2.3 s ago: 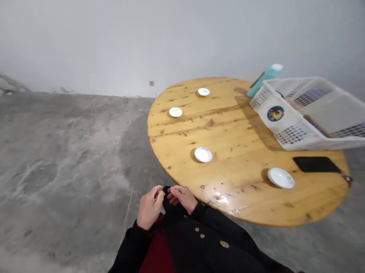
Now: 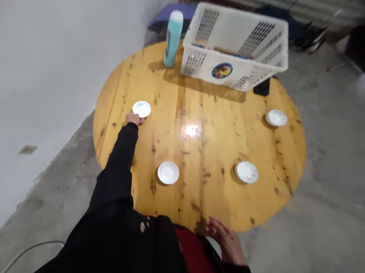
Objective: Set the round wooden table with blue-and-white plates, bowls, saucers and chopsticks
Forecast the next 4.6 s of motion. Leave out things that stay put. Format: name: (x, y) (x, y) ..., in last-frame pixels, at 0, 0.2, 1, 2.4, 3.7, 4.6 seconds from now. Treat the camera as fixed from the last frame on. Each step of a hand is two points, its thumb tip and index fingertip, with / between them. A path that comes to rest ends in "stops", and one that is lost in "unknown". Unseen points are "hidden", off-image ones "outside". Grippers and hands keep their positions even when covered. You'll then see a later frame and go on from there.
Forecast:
small white saucer: hidden hidden (176, 179) (175, 173) outside (289, 181)
right hand: (212, 218)/(210, 218) (211, 206)/(209, 206) (187, 178)/(184, 178) (179, 174)/(176, 173) outside/(314, 265) unknown

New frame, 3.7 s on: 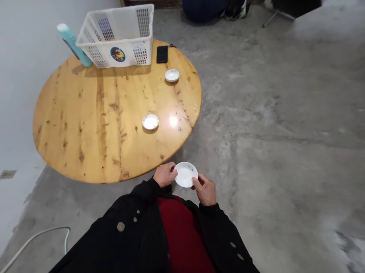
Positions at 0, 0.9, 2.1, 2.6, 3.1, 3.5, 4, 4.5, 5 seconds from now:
small white saucer: (186, 174) (152, 123) (148, 123) (157, 129) (189, 133) (244, 132) (243, 113) (222, 81) (197, 68)
left hand: (175, 171)/(176, 173) (144, 126)/(144, 127) (140, 124)/(140, 125) (150, 130)/(151, 131) (181, 133)/(182, 134) (234, 131)/(233, 132) (235, 113)/(233, 114) (217, 81)/(215, 84) (193, 70)/(191, 73)

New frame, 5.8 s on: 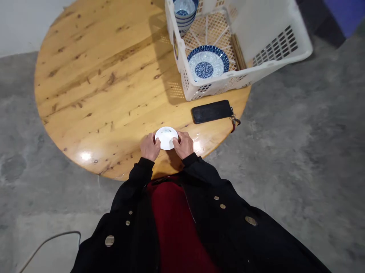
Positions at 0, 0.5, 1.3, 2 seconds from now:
small white saucer: (167, 138) (164, 137) (166, 147) (228, 168)
left hand: (156, 139)/(157, 140) (154, 139)/(154, 137) (158, 144)/(162, 142) (220, 164)/(218, 164)
right hand: (174, 138)/(173, 134) (172, 138)/(172, 132) (173, 149)/(172, 146) unknown

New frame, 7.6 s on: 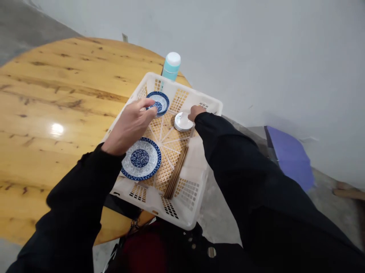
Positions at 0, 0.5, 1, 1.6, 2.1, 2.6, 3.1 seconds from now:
left hand: (152, 109)/(156, 108) (82, 196)/(91, 184) (62, 234)/(79, 215) outside outside outside outside/(50, 265)
right hand: (185, 119)/(189, 114) (237, 202)/(239, 188) (169, 262)/(168, 256) outside/(161, 269) outside outside/(143, 269) outside/(113, 266)

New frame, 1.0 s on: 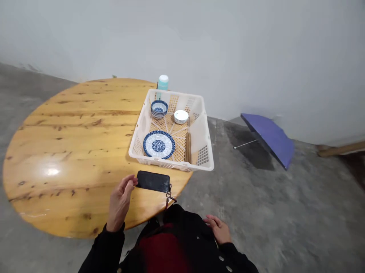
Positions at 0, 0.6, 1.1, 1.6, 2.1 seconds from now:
left hand: (133, 179)/(135, 177) (174, 227)/(173, 219) (181, 270)/(179, 257) (158, 259)/(160, 245) (116, 226)/(124, 215)
right hand: (208, 218)/(206, 218) (207, 238)/(204, 235) (203, 255)/(197, 251) (193, 247)/(188, 243) (164, 241)/(162, 237)

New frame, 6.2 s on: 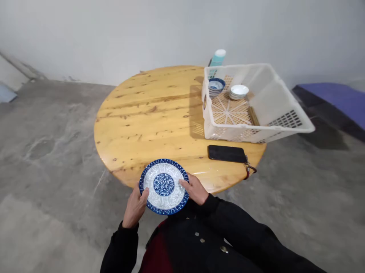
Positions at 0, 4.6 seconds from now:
blue-and-white patterned plate: (164, 186) (155, 97)
left hand: (147, 188)/(147, 183) (143, 92)/(147, 88)
right hand: (180, 180)/(178, 180) (164, 108)/(167, 105)

